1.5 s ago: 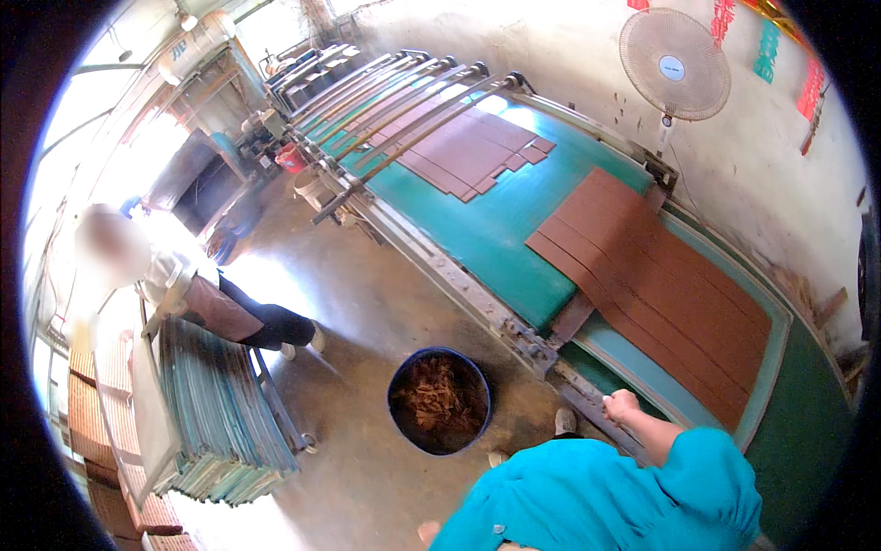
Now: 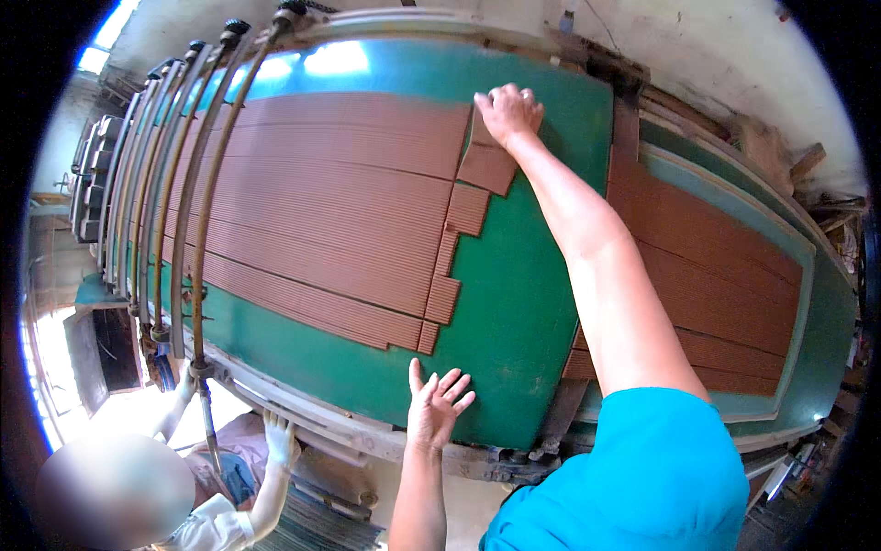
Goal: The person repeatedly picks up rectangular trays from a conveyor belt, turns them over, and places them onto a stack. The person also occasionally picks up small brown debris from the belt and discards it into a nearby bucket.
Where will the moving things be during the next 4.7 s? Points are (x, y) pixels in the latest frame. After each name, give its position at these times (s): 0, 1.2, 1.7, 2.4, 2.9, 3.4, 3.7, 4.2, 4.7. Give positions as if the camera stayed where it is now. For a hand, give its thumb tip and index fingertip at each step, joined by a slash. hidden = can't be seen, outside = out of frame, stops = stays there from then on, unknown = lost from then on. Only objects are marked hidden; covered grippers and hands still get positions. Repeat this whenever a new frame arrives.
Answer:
green-framed mesh tray with brown incense sticks: (713, 289) (713, 289) (713, 289) (758, 317) (768, 313) (776, 433) (741, 506) (727, 537) outside
bunch of brown incense offcuts: (475, 186) (413, 512) hidden hidden hidden hidden hidden hidden hidden
left hand: (434, 377)/(415, 362) (436, 529)/(403, 516) (520, 483)/(522, 478) (694, 172)/(686, 149) (739, 178)/(718, 167) (760, 332)/(743, 340) (727, 465)/(714, 463) (743, 496)/(737, 483) (758, 491)/(752, 484)
right hand: (476, 105)/(494, 104) (445, 524)/(424, 513) (614, 471)/(609, 466) (654, 418)/(632, 423) (711, 432)/(696, 445) (709, 519)/(697, 514) outside/(675, 547) outside outside

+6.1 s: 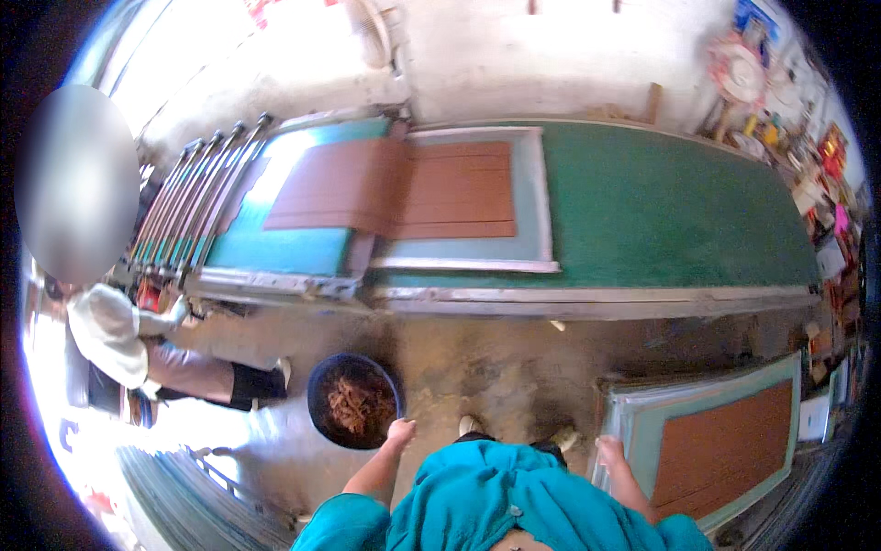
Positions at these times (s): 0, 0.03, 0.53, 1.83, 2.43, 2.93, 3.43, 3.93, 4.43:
bunch of brown incense offcuts: hidden hidden (230, 184) (230, 184) (230, 184) (230, 184) (280, 178) (244, 298) hidden
left hand: (413, 423)/(413, 426) (403, 426)/(404, 430) (385, 454)/(389, 454) (366, 451)/(372, 452) (280, 292)/(283, 293) (272, 253)/(276, 263) (285, 243)/(301, 254) (241, 299)/(253, 300) (304, 340)/(305, 338)
right hand: (597, 440)/(596, 440) (589, 437)/(589, 437) (519, 341)/(522, 349) (426, 293)/(439, 293) (254, 249)/(250, 236) (289, 191)/(289, 187) (301, 205)/(317, 199) (253, 300)/(255, 284) (364, 303)/(371, 304)

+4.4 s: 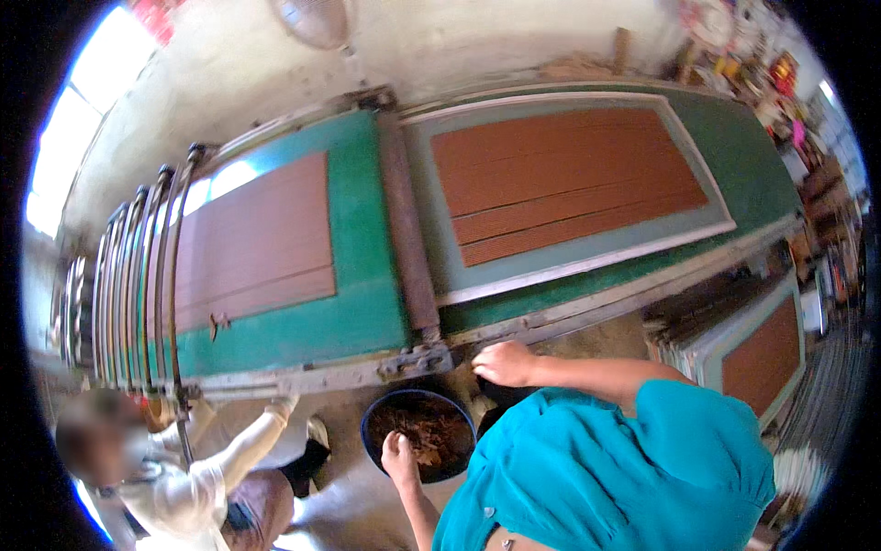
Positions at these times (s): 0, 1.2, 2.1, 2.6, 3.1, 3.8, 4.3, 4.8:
white-framed mesh tray with brown incense sticks: (564, 186) (622, 146) (768, 303) (810, 362) (833, 379) (803, 357) (787, 356) (787, 356)
left hand: (401, 438)/(396, 433) (459, 102)/(445, 107) (549, 218)/(534, 240) (673, 250)/(665, 264) (758, 284)/(748, 289) (693, 333)/(678, 326) (587, 401)/(578, 401) (514, 502)/(517, 501)
right hand: (477, 373)/(478, 368) (570, 280)/(563, 303) (725, 405)/(707, 412) (747, 445)/(732, 449) (773, 460)/(764, 462) (724, 460)/(716, 469) (698, 391)/(697, 391) (629, 342)/(629, 338)

